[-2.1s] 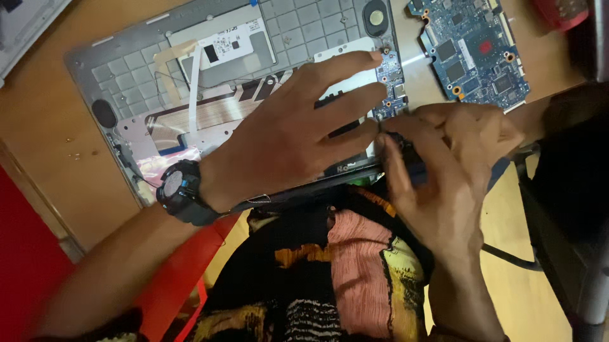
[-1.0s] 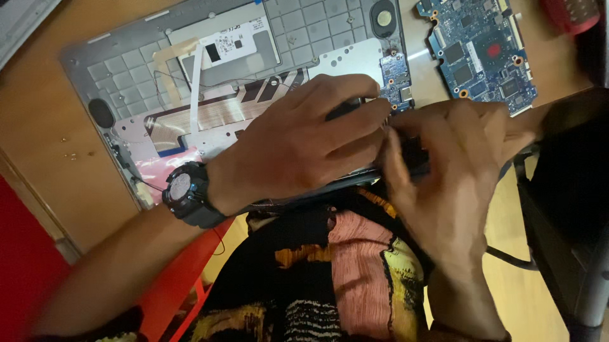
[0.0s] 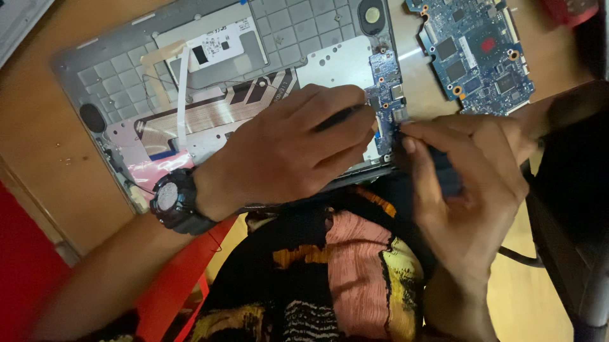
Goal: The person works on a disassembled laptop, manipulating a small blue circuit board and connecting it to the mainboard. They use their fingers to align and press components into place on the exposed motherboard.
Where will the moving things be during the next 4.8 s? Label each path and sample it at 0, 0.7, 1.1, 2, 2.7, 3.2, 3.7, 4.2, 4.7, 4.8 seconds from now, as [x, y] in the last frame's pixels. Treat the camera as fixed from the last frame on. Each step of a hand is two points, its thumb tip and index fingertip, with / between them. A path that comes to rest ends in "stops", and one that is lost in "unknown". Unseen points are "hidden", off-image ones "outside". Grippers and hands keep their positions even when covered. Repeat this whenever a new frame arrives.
left hand: [371, 134]/[362, 128] [374, 136]/[369, 123] [369, 137]/[369, 126] [385, 132]/[371, 123] [383, 130]/[372, 118] [385, 125]/[373, 119] [375, 115]/[371, 118] [375, 119]/[371, 112] [385, 128]/[373, 116] [384, 126]/[374, 117]
right hand: [410, 131]/[405, 127] [400, 137]/[390, 132] [394, 130]/[384, 129] [389, 130]/[384, 132] [382, 132]/[386, 127] [391, 137]/[385, 133] [391, 138]/[385, 135] [385, 144]/[382, 136] [378, 141]/[379, 137] [390, 143]/[375, 136]

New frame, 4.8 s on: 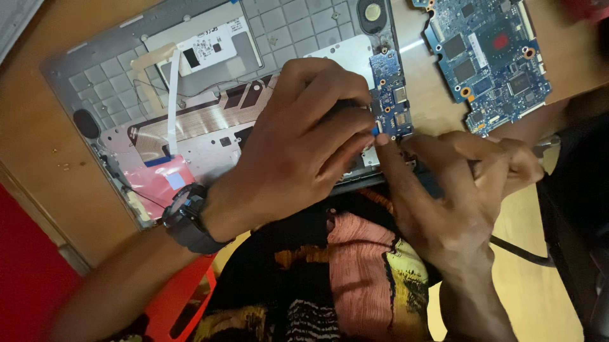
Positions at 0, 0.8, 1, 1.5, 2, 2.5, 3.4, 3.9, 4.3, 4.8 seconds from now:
black ribbon cable with blue tip: [375, 131] [375, 133] [374, 133] [374, 135] [374, 133] [375, 134] [377, 136] [374, 140] [376, 141] [339, 141]
left hand: [383, 134]/[372, 125] [371, 134]/[364, 115] [368, 139]/[361, 109] [373, 130]/[371, 117] [370, 140]/[360, 131] [370, 139]/[365, 123] [368, 142]/[365, 133] [368, 137]/[362, 133] [374, 145]/[364, 136] [378, 152]/[367, 141]
right hand: [390, 151]/[375, 143] [380, 163]/[381, 145] [390, 162]/[381, 148] [379, 156]/[386, 146] [384, 139]/[391, 139] [380, 139]/[385, 136] [383, 140]/[387, 135] [379, 141]/[385, 137] [382, 143]/[385, 135] [391, 146]/[373, 136]

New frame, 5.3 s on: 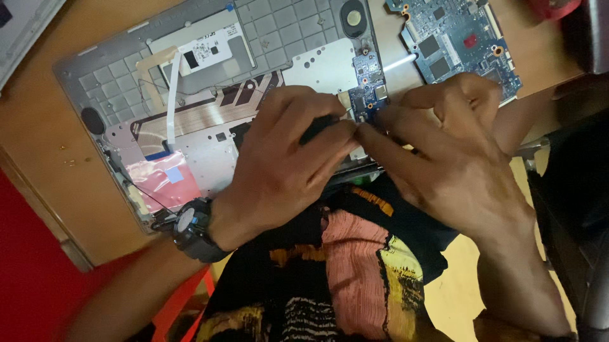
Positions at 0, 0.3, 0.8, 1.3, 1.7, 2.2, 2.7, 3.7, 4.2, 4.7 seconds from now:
black ribbon cable with blue tip: [323, 126] [317, 122] [313, 121] [314, 118] [309, 120] [332, 128] [311, 118] [358, 127] stops
left hand: [361, 139]/[353, 124] [358, 142]/[352, 119] [356, 140]/[348, 120] [352, 145]/[348, 122] [348, 135]/[337, 124] [333, 121]/[328, 120] [345, 131]/[328, 122] [348, 118]/[349, 114] [361, 118]/[354, 118] [363, 116]/[352, 113]
right hand: [366, 137]/[359, 125] [368, 139]/[361, 122] [369, 140]/[354, 122] [381, 127]/[374, 123] [351, 125]/[363, 128] [354, 117]/[359, 122] [368, 134]/[367, 134] [372, 135]/[366, 132] [375, 133]/[374, 133] [373, 147]/[368, 140]

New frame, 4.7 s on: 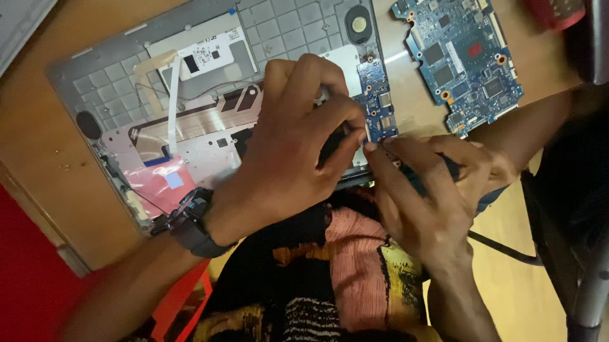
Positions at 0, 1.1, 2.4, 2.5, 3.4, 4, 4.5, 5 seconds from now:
left hand: [367, 126]/[357, 124] [355, 133]/[353, 121] [339, 140]/[355, 130] [342, 142]/[358, 130] [341, 146]/[359, 137] [347, 137]/[357, 135] [356, 150]/[360, 130] [352, 142]/[357, 129]
right hand: [376, 156]/[371, 149] [400, 161]/[375, 150] [392, 161]/[370, 147] [394, 154]/[369, 144] [406, 142]/[371, 149] [386, 151]/[368, 155] [396, 167]/[366, 149] [415, 177]/[361, 150]

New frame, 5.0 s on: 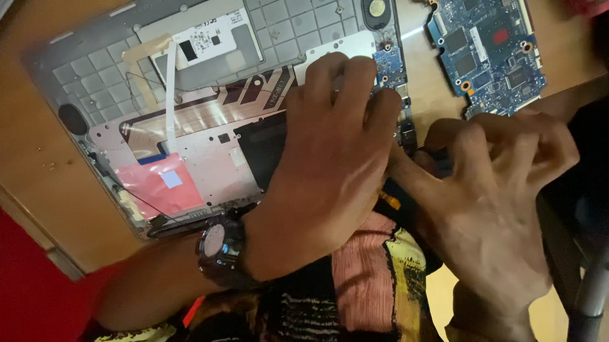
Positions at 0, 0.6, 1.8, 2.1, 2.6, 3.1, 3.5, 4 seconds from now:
left hand: [368, 136]/[376, 123] [363, 156]/[372, 132] [357, 130]/[378, 133] [346, 123]/[367, 134] [369, 111]/[369, 123] [370, 125]/[373, 117] [386, 123]/[379, 113] [383, 121]/[378, 115]
right hand: [431, 172]/[376, 145] [414, 170]/[383, 142] [424, 151]/[391, 136] [427, 149]/[386, 135] [416, 148]/[385, 137] [420, 145]/[389, 134] [427, 150]/[391, 134] [419, 145]/[403, 137]

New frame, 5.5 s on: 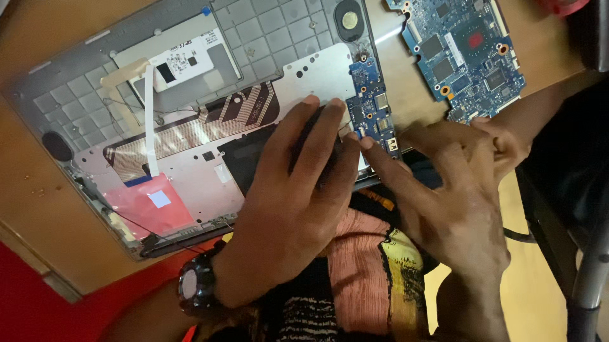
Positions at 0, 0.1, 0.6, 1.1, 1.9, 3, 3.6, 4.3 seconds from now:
black ribbon cable with blue tip: [357, 135] [358, 134] [357, 135] [359, 134] [359, 135] [365, 157] [363, 148] [363, 154]
left hand: [352, 163]/[349, 141] [359, 164]/[347, 144] [357, 164]/[343, 143] [356, 166]/[352, 137] [341, 167]/[355, 139] [362, 140]/[361, 94] [350, 138]/[366, 81] [330, 134]/[350, 122]
right hand: [378, 152]/[363, 145] [390, 146]/[365, 141] [380, 155]/[366, 144] [374, 153]/[366, 146] [405, 159]/[368, 143] [413, 176]/[379, 157] [402, 174]/[375, 157] [394, 180]/[372, 157]

